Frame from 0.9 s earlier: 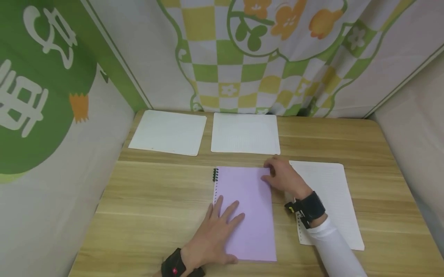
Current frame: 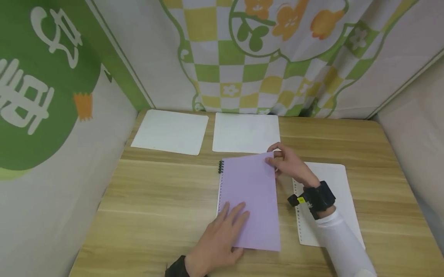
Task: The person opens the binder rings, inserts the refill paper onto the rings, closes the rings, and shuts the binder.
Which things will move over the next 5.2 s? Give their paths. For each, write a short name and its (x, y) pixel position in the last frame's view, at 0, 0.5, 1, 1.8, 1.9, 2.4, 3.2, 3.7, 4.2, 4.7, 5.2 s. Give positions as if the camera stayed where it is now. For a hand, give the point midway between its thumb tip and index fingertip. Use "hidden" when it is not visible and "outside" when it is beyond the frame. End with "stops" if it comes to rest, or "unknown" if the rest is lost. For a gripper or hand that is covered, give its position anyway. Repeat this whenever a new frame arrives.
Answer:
purple ring binder: (248, 202) (242, 200) (221, 201) stops
left hand: (239, 225) (220, 221) (176, 204) (161, 198) (161, 199) (160, 199) (208, 177) (215, 160) (215, 161) (213, 165) (215, 173)
right hand: (260, 156) (253, 173) (246, 191) unknown

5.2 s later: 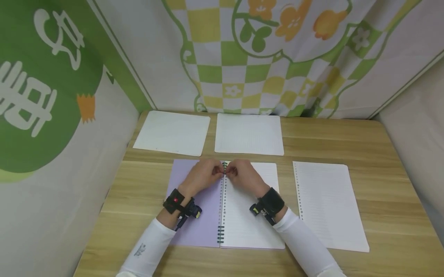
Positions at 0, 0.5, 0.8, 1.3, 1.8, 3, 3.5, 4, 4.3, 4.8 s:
left hand: (217, 174) (218, 174) (217, 174) (213, 187) (214, 220) (215, 225) (214, 224) (214, 239) (214, 241) (214, 243)
right hand: (221, 174) (221, 173) (222, 173) (223, 184) (218, 217) (219, 226) (219, 225) (217, 237) stops

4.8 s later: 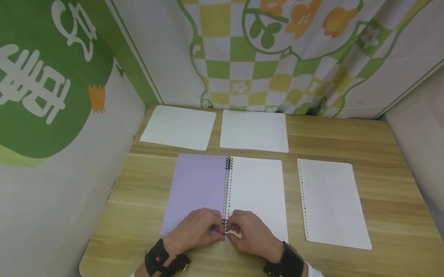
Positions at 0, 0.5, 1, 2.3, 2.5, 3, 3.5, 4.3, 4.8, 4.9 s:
white punched refill sheet: (333, 202) (333, 202) (333, 202) (333, 202) (333, 202) (336, 202) (338, 201) (293, 199) (272, 199) (268, 198)
left hand: (217, 236) (215, 234) (211, 234) (297, 222) (298, 223) (298, 223) (287, 197) (256, 186) (235, 186) (231, 186)
right hand: (222, 231) (221, 232) (224, 234) (337, 196) (339, 197) (354, 198) (352, 200) (308, 197) (288, 193) (285, 192)

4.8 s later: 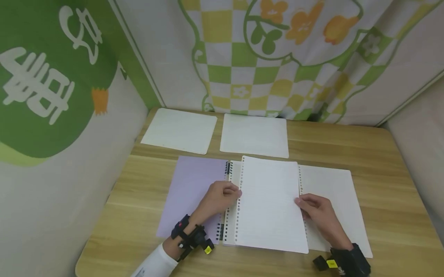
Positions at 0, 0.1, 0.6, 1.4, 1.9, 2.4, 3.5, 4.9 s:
white punched refill sheet: (271, 204) (267, 203) (257, 201) (256, 202) (256, 201) (257, 199) (257, 202) (257, 205)
left hand: (234, 190) (231, 189) (227, 181) (227, 185) (228, 189) (228, 180) (227, 198) (240, 212)
right hand: (288, 198) (285, 197) (274, 195) (275, 195) (275, 194) (275, 193) (274, 195) (305, 194)

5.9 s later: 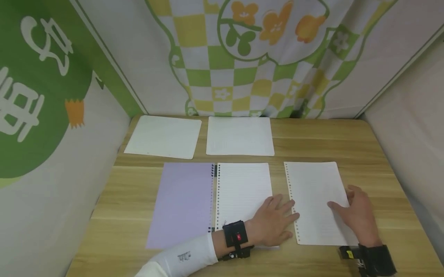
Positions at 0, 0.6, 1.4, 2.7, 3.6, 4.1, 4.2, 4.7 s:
white punched refill sheet: (320, 202) (324, 202) (294, 206) (243, 200) (242, 202) stops
left hand: (288, 222) (284, 207) (258, 196) (215, 182) (215, 204) (215, 216) (216, 218) (215, 222)
right hand: (332, 194) (341, 199) (311, 201) (262, 192) (262, 193) (261, 195) (262, 195) (277, 192)

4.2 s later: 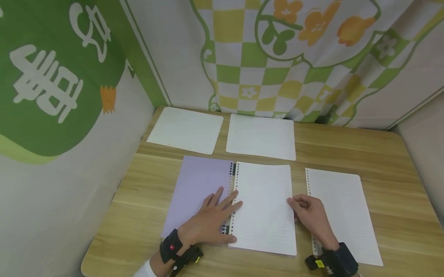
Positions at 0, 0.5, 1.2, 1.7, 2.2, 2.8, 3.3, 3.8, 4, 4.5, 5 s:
white punched refill sheet: (342, 215) (342, 215) (342, 215) (342, 215) (348, 215) (345, 212) (311, 211) (279, 209) (269, 207) (265, 205) (266, 205)
left hand: (233, 217) (232, 221) (288, 221) (303, 232) (304, 230) (292, 197) (267, 192) (241, 193) (234, 191) (233, 185) (234, 187)
right hand: (281, 199) (297, 198) (348, 208) (352, 209) (359, 211) (354, 210) (320, 209) (292, 199) (284, 197) (279, 197) (279, 197)

